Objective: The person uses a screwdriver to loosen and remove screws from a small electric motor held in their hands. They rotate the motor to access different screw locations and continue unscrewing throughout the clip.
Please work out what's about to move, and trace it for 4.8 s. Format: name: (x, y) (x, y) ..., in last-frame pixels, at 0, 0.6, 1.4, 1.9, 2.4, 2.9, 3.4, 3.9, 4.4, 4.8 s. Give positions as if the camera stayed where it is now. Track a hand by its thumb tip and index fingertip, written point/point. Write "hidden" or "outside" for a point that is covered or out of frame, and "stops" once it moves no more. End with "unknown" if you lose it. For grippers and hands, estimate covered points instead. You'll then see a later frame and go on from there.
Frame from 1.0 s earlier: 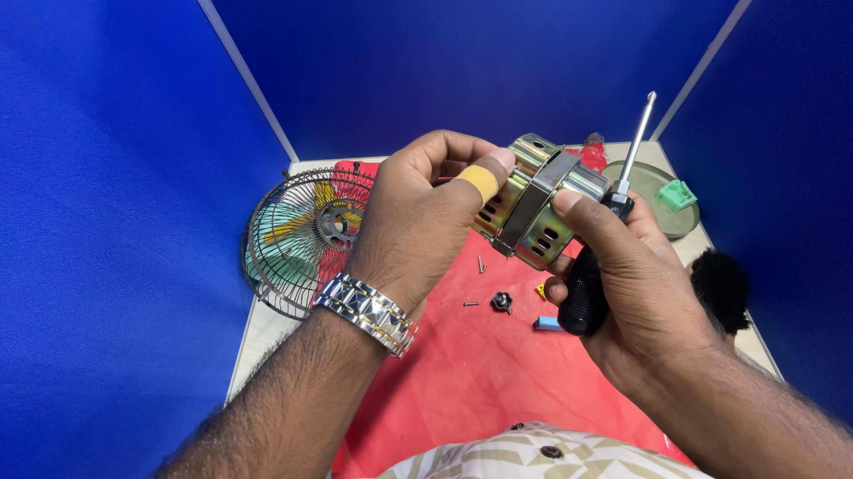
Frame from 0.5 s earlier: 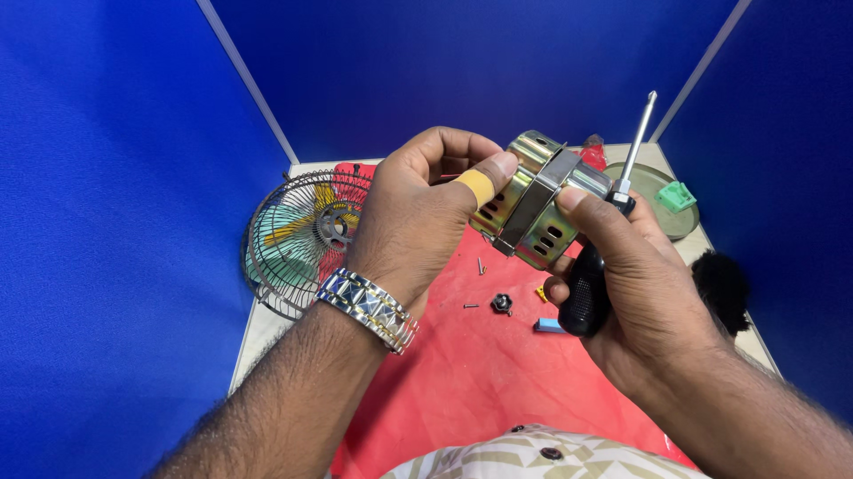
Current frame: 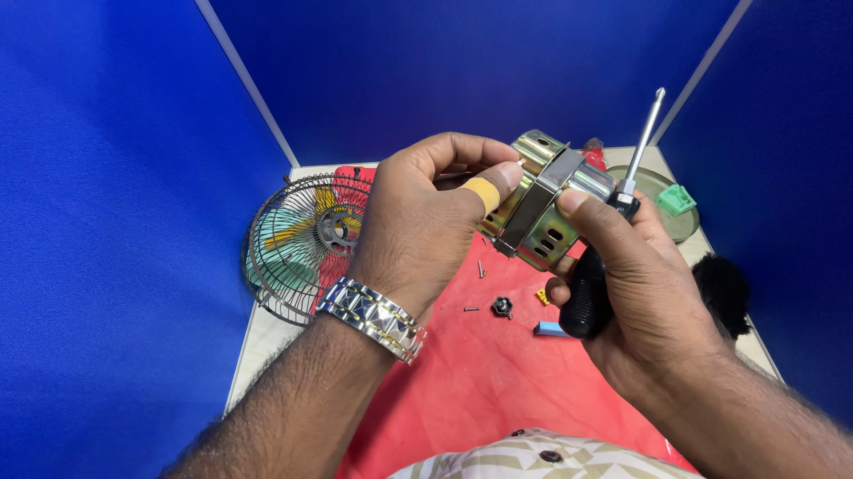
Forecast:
small metal electric fan motor: (540, 198) (549, 195) (548, 187) (551, 184) (552, 180) (551, 191) (544, 186) (528, 186) (505, 189) (481, 188)
black-handled screwdriver: (617, 213) (623, 209) (633, 199) (636, 197) (639, 193) (634, 199) (622, 198) (601, 208) (580, 207) (566, 212)
left hand: (513, 169)/(515, 164) (511, 165)/(516, 171) (517, 148)/(503, 159) (517, 157)/(517, 151) (516, 154)/(517, 152) (509, 165)/(502, 167) (518, 160)/(507, 147) (576, 244)/(493, 148) (547, 234)/(469, 153) (524, 224)/(447, 160)
right hand: (571, 198)/(579, 186) (571, 199)/(586, 185) (572, 193)/(597, 169) (578, 188)/(599, 173) (576, 184)/(599, 169) (563, 196)/(596, 173) (567, 180)/(578, 169) (557, 180)/(555, 180) (534, 188)/(536, 193) (527, 191)/(533, 207)

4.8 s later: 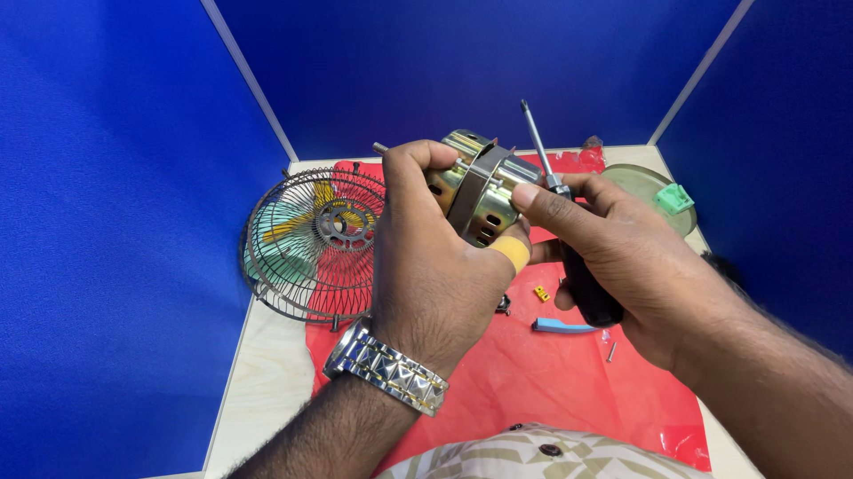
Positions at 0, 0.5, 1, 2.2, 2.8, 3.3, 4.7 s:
small metal electric fan motor: (480, 186) (445, 199) (435, 202) (436, 198) (430, 204) stops
black-handled screwdriver: (565, 210) (608, 247) (588, 266) (588, 254) (585, 256) (579, 262) (574, 264)
left hand: (524, 222)/(447, 157) (489, 229)/(422, 176) (479, 228)/(415, 179) (476, 231)/(418, 180) (468, 232)/(412, 183) (464, 228)/(406, 183) (467, 239)/(410, 188)
right hand: (526, 189)/(532, 206) (607, 284)/(589, 225) (601, 301)/(590, 251) (600, 286)/(622, 247) (599, 285)/(615, 248) (598, 294)/(601, 252) (583, 290)/(599, 275)

